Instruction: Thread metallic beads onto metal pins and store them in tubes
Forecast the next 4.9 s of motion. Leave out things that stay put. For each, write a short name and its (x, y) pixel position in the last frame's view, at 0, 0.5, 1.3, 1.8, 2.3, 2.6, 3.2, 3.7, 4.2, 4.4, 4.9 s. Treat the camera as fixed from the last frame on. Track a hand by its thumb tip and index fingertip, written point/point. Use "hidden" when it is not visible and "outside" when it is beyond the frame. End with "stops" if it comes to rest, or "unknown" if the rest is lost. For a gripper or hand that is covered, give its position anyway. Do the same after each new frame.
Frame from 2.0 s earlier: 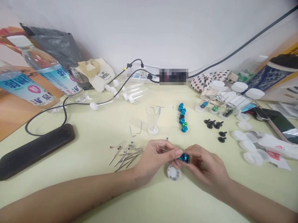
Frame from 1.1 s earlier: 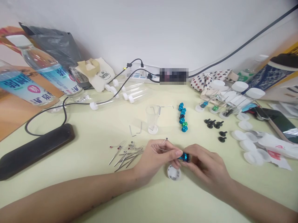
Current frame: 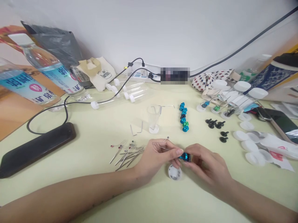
left hand: (184, 152)/(181, 157) (184, 152)/(181, 158) (183, 151)/(181, 157) (184, 151)/(181, 156) (185, 152)/(182, 158) (183, 151)/(181, 157) (183, 151)/(180, 157) (183, 151)/(181, 157) (186, 157)/(183, 155) stops

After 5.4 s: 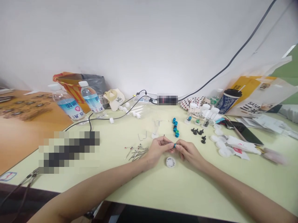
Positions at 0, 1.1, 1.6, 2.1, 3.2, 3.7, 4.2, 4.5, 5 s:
right hand: (176, 145)/(176, 151) (177, 151)/(178, 151) (180, 150)/(181, 154) (179, 150)/(180, 151) (179, 150)/(178, 148) stops

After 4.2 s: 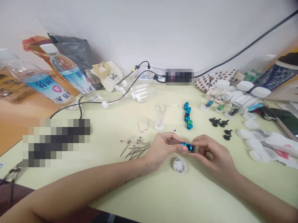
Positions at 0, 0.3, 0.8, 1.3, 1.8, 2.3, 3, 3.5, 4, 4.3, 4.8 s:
right hand: (192, 152)/(193, 148) (193, 153)/(193, 149) (193, 151)/(192, 149) (193, 153)/(192, 147) (192, 153)/(193, 149) (194, 152)/(194, 154) (195, 153)/(195, 157) (195, 152)/(194, 156) (193, 153)/(193, 150) (195, 151)/(194, 156) (193, 152)/(193, 153)

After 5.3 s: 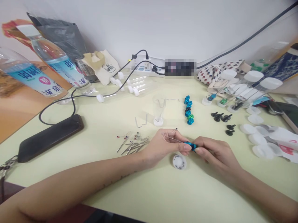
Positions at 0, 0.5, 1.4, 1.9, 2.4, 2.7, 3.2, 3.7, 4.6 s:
right hand: (195, 148)/(195, 154) (197, 147)/(197, 159) (193, 150)/(192, 147) (194, 150)/(193, 150) (193, 151)/(192, 149) (193, 151)/(192, 150) (198, 151)/(194, 156) (196, 149)/(194, 154) (193, 151)/(193, 147)

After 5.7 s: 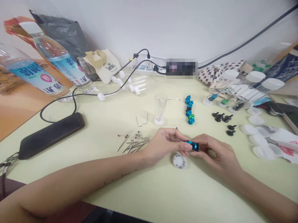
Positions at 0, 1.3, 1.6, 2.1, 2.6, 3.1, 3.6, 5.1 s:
right hand: (194, 150)/(193, 147) (197, 149)/(196, 155) (193, 150)/(192, 149) (195, 149)/(189, 144) (197, 149)/(196, 149) (197, 148)/(196, 152) (197, 149)/(196, 153) (194, 151)/(192, 147)

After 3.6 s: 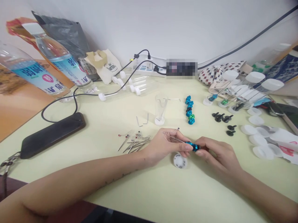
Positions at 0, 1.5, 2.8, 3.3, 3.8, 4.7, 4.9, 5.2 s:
right hand: (197, 149)/(196, 153) (194, 150)/(193, 147) (196, 150)/(195, 144) (197, 149)/(193, 144) (197, 148)/(195, 148) (197, 149)/(194, 145) (196, 149)/(194, 148) (196, 149)/(193, 145)

